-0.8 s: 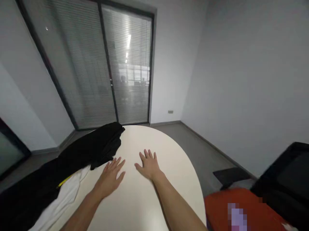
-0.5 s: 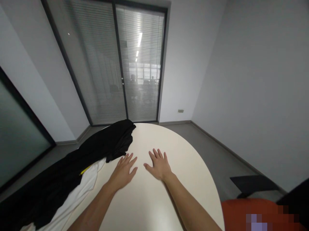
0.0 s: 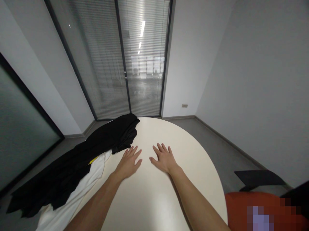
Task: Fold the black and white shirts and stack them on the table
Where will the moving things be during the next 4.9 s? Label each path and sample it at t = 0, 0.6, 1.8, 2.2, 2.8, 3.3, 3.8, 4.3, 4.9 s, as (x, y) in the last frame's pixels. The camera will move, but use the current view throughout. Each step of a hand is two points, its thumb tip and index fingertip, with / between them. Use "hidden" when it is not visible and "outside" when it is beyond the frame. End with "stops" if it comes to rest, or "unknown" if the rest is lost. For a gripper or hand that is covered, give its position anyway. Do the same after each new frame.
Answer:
black T-shirt with pink lettering: (84, 155) (84, 155) (84, 155) (84, 155) (82, 155) (102, 161) (109, 164) (115, 162) (119, 166)
left hand: (140, 160)/(141, 151) (140, 161)/(141, 151) (140, 160)/(141, 151) (121, 149)/(121, 140) (117, 148)/(117, 137) (140, 164)/(151, 156) (142, 158)/(140, 146) (144, 159)/(143, 164) (141, 159)/(142, 150)

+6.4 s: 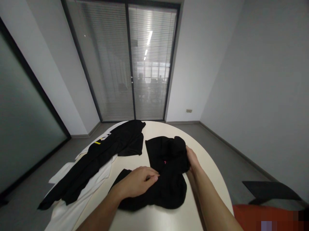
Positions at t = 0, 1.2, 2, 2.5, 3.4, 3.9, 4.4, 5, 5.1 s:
black T-shirt with pink lettering: (162, 175) (149, 156) (151, 156) (151, 161) (153, 177) stops

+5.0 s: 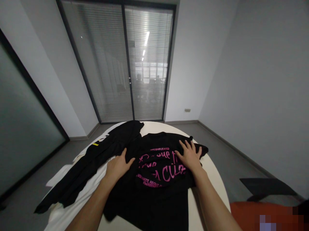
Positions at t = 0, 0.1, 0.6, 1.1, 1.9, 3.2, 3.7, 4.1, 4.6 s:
black T-shirt with pink lettering: (152, 178) (152, 178) (152, 179) (152, 177) (151, 176) (150, 173) stops
left hand: (132, 158)/(126, 151) (132, 159)/(128, 152) (128, 151)/(130, 145) (134, 149)/(130, 151) (129, 158)/(128, 156) (119, 128)/(118, 125) (132, 142)/(131, 131) (142, 159)/(138, 148) (145, 159)/(139, 148)
right hand: (178, 150)/(181, 141) (174, 153)/(178, 144) (173, 159)/(175, 151) (177, 148)/(179, 144) (184, 150)/(182, 145) (178, 144)/(178, 138) (170, 147)/(170, 142) (160, 157)/(165, 148) (159, 159)/(163, 149)

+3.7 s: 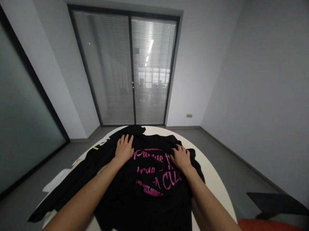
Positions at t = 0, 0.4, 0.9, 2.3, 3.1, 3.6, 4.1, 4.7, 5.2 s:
black T-shirt with pink lettering: (150, 182) (151, 182) (150, 182) (151, 182) (149, 178) (151, 177) (152, 174) stops
left hand: (133, 148)/(132, 137) (142, 166)/(138, 154) (145, 167)/(140, 155) (132, 164)/(129, 161) (117, 157)/(119, 152) (158, 212)/(156, 199) (157, 197)/(157, 198) (164, 224)/(169, 200) (154, 191)/(156, 193)
right hand: (172, 155)/(172, 150) (161, 166)/(166, 155) (160, 167)/(165, 156) (184, 159)/(192, 160) (176, 172)/(174, 155) (191, 165)/(185, 161) (179, 176)/(178, 178) (196, 154)/(193, 158) (206, 150)/(203, 155)

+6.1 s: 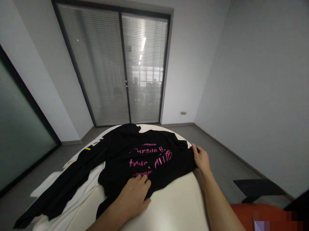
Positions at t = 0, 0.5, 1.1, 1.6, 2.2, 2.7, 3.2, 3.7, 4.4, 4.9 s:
black T-shirt with pink lettering: (145, 168) (145, 164) (146, 167) (148, 184) (150, 183) (147, 179) stops
left hand: (149, 200)/(149, 190) (137, 172)/(141, 168) (141, 178)/(148, 178) outside (140, 167)/(139, 160) (114, 143)/(116, 138) (112, 136)/(109, 131) (132, 149)/(129, 139) (135, 157)/(134, 149) (135, 157)/(134, 149)
right hand: (193, 144)/(190, 148) (186, 148)/(183, 144) (171, 173)/(173, 175) (170, 203)/(177, 209) (176, 150)/(175, 144) (179, 144)/(181, 143) (180, 138)/(184, 137) (185, 132)/(188, 134) (166, 141)/(168, 139) (164, 141)/(168, 138)

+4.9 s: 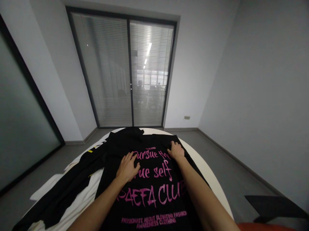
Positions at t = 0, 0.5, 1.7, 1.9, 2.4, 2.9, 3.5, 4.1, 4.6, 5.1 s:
black T-shirt with pink lettering: (150, 187) (150, 187) (151, 188) (150, 188) (148, 189) (145, 190) (146, 189) (142, 187) (142, 184) (143, 179)
left hand: (138, 163)/(136, 154) (140, 165)/(140, 156) (153, 176)/(152, 163) (155, 179)/(154, 165) (156, 180)/(155, 167) (150, 179)/(152, 169) (153, 179)/(153, 169) (117, 142)/(116, 139) (118, 140)/(120, 137) (121, 132)/(121, 125)
right hand: (169, 147)/(172, 144) (163, 149)/(167, 145) (184, 148)/(185, 147) (183, 149)/(184, 144) (172, 145)/(170, 137) (154, 157)/(151, 145) (158, 157)/(157, 151) (165, 146)/(166, 141) (160, 143)/(159, 139) (161, 137)/(161, 130)

